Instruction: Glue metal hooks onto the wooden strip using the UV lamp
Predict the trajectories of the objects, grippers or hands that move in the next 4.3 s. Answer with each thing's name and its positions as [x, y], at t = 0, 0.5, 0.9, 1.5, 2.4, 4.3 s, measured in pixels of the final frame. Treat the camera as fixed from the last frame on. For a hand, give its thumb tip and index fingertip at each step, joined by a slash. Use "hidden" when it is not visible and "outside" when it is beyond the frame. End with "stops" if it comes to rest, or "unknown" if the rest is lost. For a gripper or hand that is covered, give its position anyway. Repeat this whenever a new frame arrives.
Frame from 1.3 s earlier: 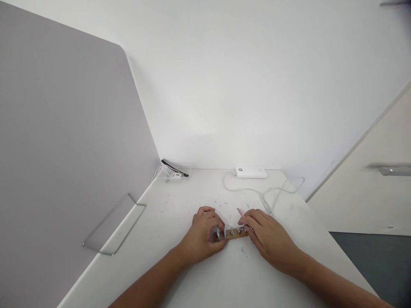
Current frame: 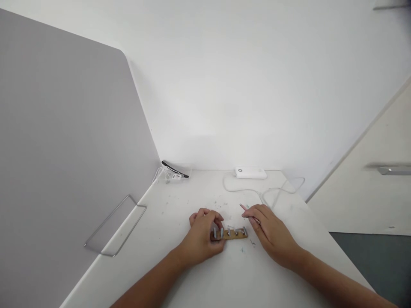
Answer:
left hand: [219, 242]/[224, 225] [226, 245]/[223, 229] [224, 240]/[225, 231] [223, 238]/[226, 237] [223, 237]/[226, 232] unknown
right hand: [253, 219]/[244, 219] [251, 217]/[249, 213] [255, 220]/[252, 216] [255, 232]/[252, 221] [247, 245]/[242, 224] [244, 238]/[243, 227]

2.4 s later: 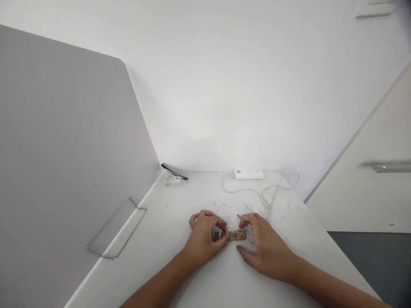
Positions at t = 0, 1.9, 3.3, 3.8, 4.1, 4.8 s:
pink pen-shaped tool: [247, 222] [247, 222] [252, 241] [249, 232] [257, 231] [283, 228]
small metal stand with nail tip: [229, 232] hidden [240, 254] [237, 250] [227, 239] [231, 248]
right hand: [246, 245]/[240, 224] [243, 238]/[242, 227] [250, 263]/[243, 245] [249, 255]/[245, 238] [256, 251]/[253, 242] [283, 225]/[266, 228]

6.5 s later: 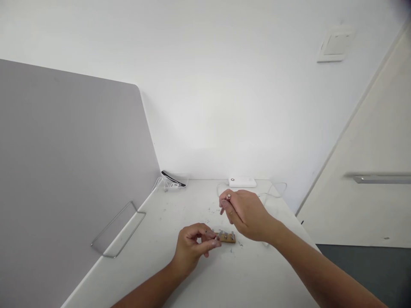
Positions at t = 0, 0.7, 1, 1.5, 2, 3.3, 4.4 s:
pink pen-shaped tool: [225, 205] [229, 206] [221, 228] [235, 207] [258, 218] [242, 230] [244, 212]
small metal stand with nail tip: [215, 239] [216, 240] [215, 238] [214, 237] [227, 237] [233, 231] [235, 227]
left hand: [220, 244]/[212, 241] [221, 244]/[213, 241] [219, 241]/[214, 240] [218, 235]/[216, 237] [233, 235]/[229, 235] [240, 236]/[237, 239] [238, 231]/[237, 229]
right hand: [224, 204]/[224, 210] [225, 204]/[227, 212] [218, 219]/[220, 234] [237, 199]/[233, 215] [259, 215]/[252, 227] [236, 220]/[248, 239] [237, 209]/[245, 220]

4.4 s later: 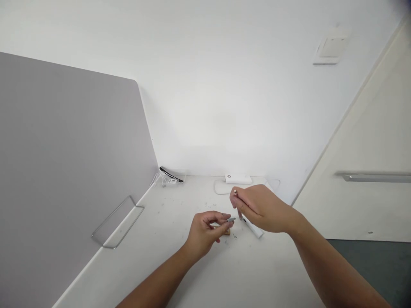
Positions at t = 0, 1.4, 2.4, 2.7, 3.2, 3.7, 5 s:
pink pen-shaped tool: [238, 205] [236, 208] [228, 214] [233, 194] [229, 213] [242, 196] [228, 202]
right hand: [232, 202]/[239, 213] [230, 205]/[240, 215] [225, 204]/[229, 218] [232, 191]/[231, 197] [225, 203]/[230, 218] [238, 189]/[243, 201] [229, 196]/[230, 211]

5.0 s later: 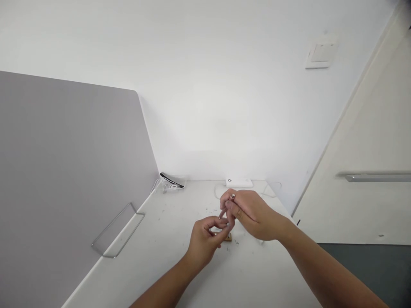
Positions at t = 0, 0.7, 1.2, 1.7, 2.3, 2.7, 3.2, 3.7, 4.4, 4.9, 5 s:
pink pen-shaped tool: [227, 207] [227, 209] [234, 216] [235, 197] [225, 209] [235, 208] [228, 199] [235, 215] [237, 194] [238, 201] [237, 204]
right hand: [228, 201]/[229, 216] [226, 202]/[227, 215] [229, 209]/[237, 222] [233, 193]/[235, 205] [224, 205]/[223, 215] [229, 203]/[237, 213] [228, 198]/[225, 204] [228, 208]/[239, 220] [235, 190]/[236, 200] [235, 199]/[239, 208] [235, 203]/[240, 211]

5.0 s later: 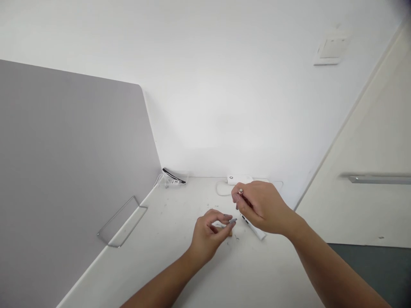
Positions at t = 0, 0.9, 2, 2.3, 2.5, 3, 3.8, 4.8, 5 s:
pink pen-shaped tool: [239, 199] [238, 216] [250, 235] [256, 234] [250, 231] [249, 236] [248, 225] [252, 220] [249, 240]
small metal stand with nail tip: [232, 221] [215, 206] [222, 213] [229, 218] [230, 219] [232, 221] stops
left hand: [234, 223]/[233, 221] [217, 207]/[218, 206] [220, 215]/[225, 210] [227, 221]/[231, 222] [229, 224]/[233, 222] [230, 223]/[234, 222] [231, 226]/[235, 224] stops
right hand: [237, 198]/[242, 206] [240, 217]/[234, 219] [253, 239]/[245, 237] [260, 242]/[249, 237] [253, 236]/[243, 231] [252, 234]/[246, 240] [251, 228]/[242, 228] [254, 220]/[248, 226] [251, 238]/[248, 248]

